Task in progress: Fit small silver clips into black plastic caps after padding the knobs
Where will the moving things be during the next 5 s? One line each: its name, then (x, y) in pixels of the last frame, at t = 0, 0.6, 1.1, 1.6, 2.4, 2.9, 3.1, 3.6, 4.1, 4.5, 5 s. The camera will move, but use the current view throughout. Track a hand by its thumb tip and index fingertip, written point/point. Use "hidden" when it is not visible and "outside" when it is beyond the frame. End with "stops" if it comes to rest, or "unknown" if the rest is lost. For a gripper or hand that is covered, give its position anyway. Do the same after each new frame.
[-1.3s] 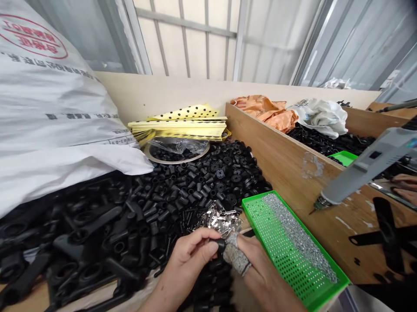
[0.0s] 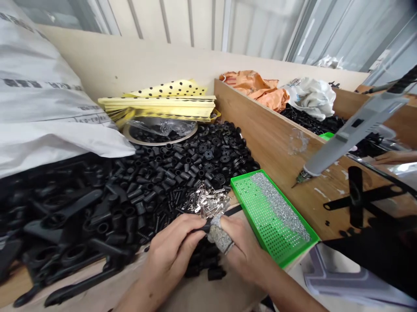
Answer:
black plastic cap with clip: (207, 227) (203, 229) (199, 234) (196, 230) (194, 216) hidden hidden hidden hidden hidden hidden
black plastic cap: hidden hidden hidden hidden hidden hidden hidden (216, 178) (170, 215) (172, 215) (181, 200)
left hand: (199, 233)/(208, 228) (199, 227)/(203, 224) (194, 237)/(204, 231) (194, 233)/(201, 228) (194, 217)/(200, 216) (225, 188)/(225, 191) (232, 193)/(230, 188) (218, 178)/(217, 179) (171, 214)/(175, 210) (178, 217)/(182, 211) (186, 203)/(191, 198)
right hand: (217, 236)/(212, 246) (216, 242)/(213, 246) (209, 240)/(192, 245) (208, 239)/(200, 246) (246, 209)/(246, 217) (256, 200)/(251, 204) (260, 202)/(254, 204) (254, 203)/(247, 205) (212, 192)/(207, 193) (203, 192)/(198, 192) (206, 197)/(201, 203)

